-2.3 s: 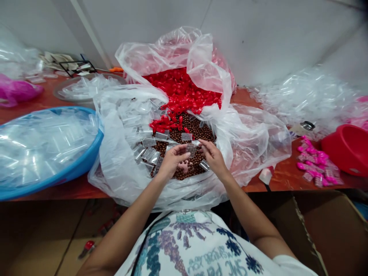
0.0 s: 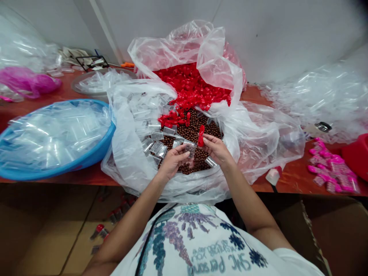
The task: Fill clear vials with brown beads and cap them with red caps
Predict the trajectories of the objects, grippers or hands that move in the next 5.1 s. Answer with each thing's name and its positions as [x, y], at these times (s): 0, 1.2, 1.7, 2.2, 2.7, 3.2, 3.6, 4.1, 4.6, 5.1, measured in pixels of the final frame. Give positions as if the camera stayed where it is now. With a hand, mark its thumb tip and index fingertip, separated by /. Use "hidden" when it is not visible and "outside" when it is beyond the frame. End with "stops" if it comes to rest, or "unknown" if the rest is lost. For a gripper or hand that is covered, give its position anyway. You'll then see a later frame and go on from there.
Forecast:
clear vial: [189, 151] [190, 155] [192, 156] [191, 156] [189, 165] [186, 165] [187, 166] [196, 165] [207, 166] [203, 164]
red cap: [201, 137] [194, 147] [189, 146] [188, 146] [190, 155] [186, 154] [189, 157] [196, 157] [201, 163] [196, 160]
left hand: [191, 154]/[191, 146] [196, 160]/[196, 150] [196, 160]/[195, 151] [195, 159]/[193, 150] [189, 151]/[198, 152] [183, 146]/[195, 147] [187, 150]/[194, 155] [185, 149]/[183, 145] [182, 159]/[184, 158] [196, 154]/[196, 146]
right hand: [203, 139]/[200, 135] [196, 154]/[196, 145] [199, 152]/[196, 145] [190, 166]/[193, 145] [190, 170]/[192, 150] [190, 172]/[189, 152] [188, 172]/[189, 151] [197, 174]/[197, 156] [214, 171]/[202, 159] [218, 150]/[206, 144]

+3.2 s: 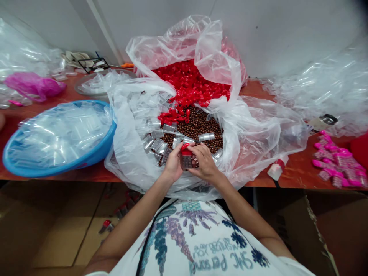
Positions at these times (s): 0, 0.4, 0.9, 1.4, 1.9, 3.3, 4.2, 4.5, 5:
clear vial: [186, 161] [186, 162] [196, 161] [207, 162] [203, 161] [203, 161] [203, 161] hidden hidden
red cap: [186, 150] [188, 153] [196, 153] [201, 159] [196, 156] [196, 156] [196, 156] [196, 156] hidden
clear vial: hidden hidden hidden hidden [193, 145] [176, 138] [188, 149] [188, 151] [185, 160]
red cap: hidden hidden hidden hidden hidden [190, 119] [185, 140] [183, 141] [181, 151]
left hand: [182, 143]/[194, 143] [186, 146]/[193, 151] [184, 146]/[183, 141] [183, 156]/[184, 155] [196, 151]/[197, 142] [179, 144]/[176, 135] [189, 155]/[188, 145] [188, 155]/[187, 146] [177, 141]/[192, 148]
right hand: [190, 167]/[188, 148] [188, 167]/[188, 147] [197, 170]/[197, 152] [214, 166]/[202, 155] [218, 146]/[206, 140] [189, 126]/[191, 115] [193, 138]/[189, 139] [185, 160]/[188, 137] [184, 168]/[184, 150]

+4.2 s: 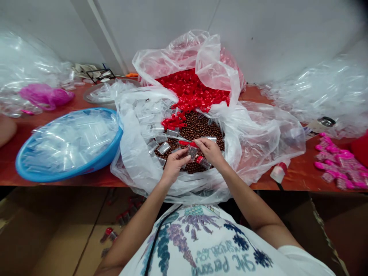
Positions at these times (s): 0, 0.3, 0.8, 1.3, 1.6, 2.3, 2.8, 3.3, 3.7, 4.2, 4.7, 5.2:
clear vial: [191, 153] [191, 154] [188, 164] [188, 164] [188, 168] [190, 165] [192, 166] [191, 166] [191, 167] [191, 167] [192, 169] [207, 164]
red cap: [189, 143] [187, 145] [185, 154] [189, 156] [189, 160] [192, 158] [199, 151] [194, 156] [193, 158] [193, 158] [192, 161] [208, 156]
left hand: [192, 158]/[191, 149] [192, 158]/[190, 150] [181, 145]/[195, 151] [190, 151]/[194, 155] [189, 155]/[193, 149] [192, 152]/[196, 147] [189, 148]/[200, 148] [191, 148]/[200, 148] [193, 148]/[199, 148] [193, 152]/[196, 148] [192, 154]/[195, 149] [190, 151]/[192, 147]
right hand: [196, 142]/[192, 142] [188, 163]/[191, 141] [188, 171]/[187, 153] [189, 172]/[190, 150] [189, 173]/[189, 157] [196, 166]/[192, 155] [204, 154]/[202, 147] [199, 160]/[195, 152] [198, 160]/[195, 153] [191, 174]/[193, 153] [194, 176]/[192, 156] [207, 172]/[209, 155]

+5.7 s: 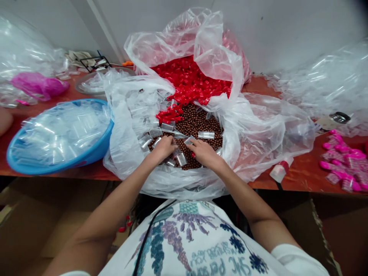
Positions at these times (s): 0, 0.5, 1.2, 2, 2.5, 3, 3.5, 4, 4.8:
clear vial: hidden [193, 149] [195, 141] [175, 137] [186, 141] [191, 148] [188, 150] [184, 156] [199, 167]
red cap: hidden hidden hidden hidden [193, 133] [188, 135] [186, 139] [185, 146] [198, 159]
left hand: [176, 147]/[175, 144] [195, 148]/[192, 147] [195, 141]/[191, 142] [173, 141]/[174, 138] [182, 144]/[185, 140] [189, 152]/[190, 146] [178, 139]/[188, 144] [183, 144]/[190, 145] [178, 148]/[176, 143]
right hand: [195, 151]/[186, 146] [215, 144]/[205, 140] [207, 128]/[199, 124] [182, 121]/[180, 118] [194, 136]/[191, 128] [193, 141]/[190, 136] [188, 157]/[187, 138] [186, 162]/[187, 139] [198, 181]/[197, 157]

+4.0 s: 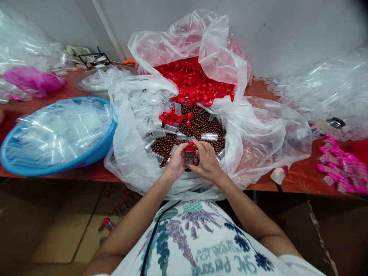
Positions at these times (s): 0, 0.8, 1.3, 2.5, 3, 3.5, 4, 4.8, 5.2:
clear vial: [189, 158] [203, 168] hidden hidden hidden hidden hidden hidden hidden
red cap: [190, 147] [202, 161] hidden hidden hidden hidden hidden hidden hidden
clear vial: hidden hidden [180, 153] [186, 136] [190, 136] [194, 133] [192, 141] [194, 146] [196, 148]
red cap: hidden hidden hidden hidden [209, 123] [214, 133] [206, 131] [196, 138] [198, 141]
left hand: [188, 145]/[195, 147] [182, 150]/[179, 144] [180, 153]/[177, 152] [187, 138]/[185, 136] [192, 136]/[189, 134] [194, 135]/[189, 128] [192, 143]/[191, 137] [193, 150]/[192, 141] [196, 151]/[195, 142]
right hand: [190, 164]/[193, 141] [203, 183]/[201, 159] [207, 162]/[200, 150] [185, 123]/[184, 116] [206, 120]/[207, 114] [211, 132]/[210, 126] [207, 133]/[205, 127] [200, 142]/[194, 135] [201, 144]/[197, 138]

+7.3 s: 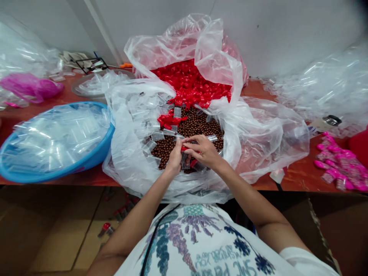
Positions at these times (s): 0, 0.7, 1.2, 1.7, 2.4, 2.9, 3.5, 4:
clear vial: [186, 159] [187, 155] [188, 157] [196, 158] [216, 171] stops
red cap: [185, 149] [191, 145] [190, 148] [198, 148] [207, 157] [213, 163] stops
clear vial: hidden hidden hidden hidden [186, 136] [194, 128] [189, 129] [172, 136]
left hand: [180, 138]/[192, 139] [176, 135]/[192, 137] [189, 140]/[196, 141] [188, 144]/[194, 146] [187, 137]/[186, 133] [196, 130]/[192, 126] [189, 131]/[186, 126] [177, 143]/[172, 133]
right hand: [186, 151]/[182, 146] [193, 155]/[195, 148] [187, 166]/[189, 142] [198, 166]/[197, 147] [208, 157]/[201, 148] [213, 140]/[204, 136] [204, 123]/[197, 120] [178, 125]/[174, 121]

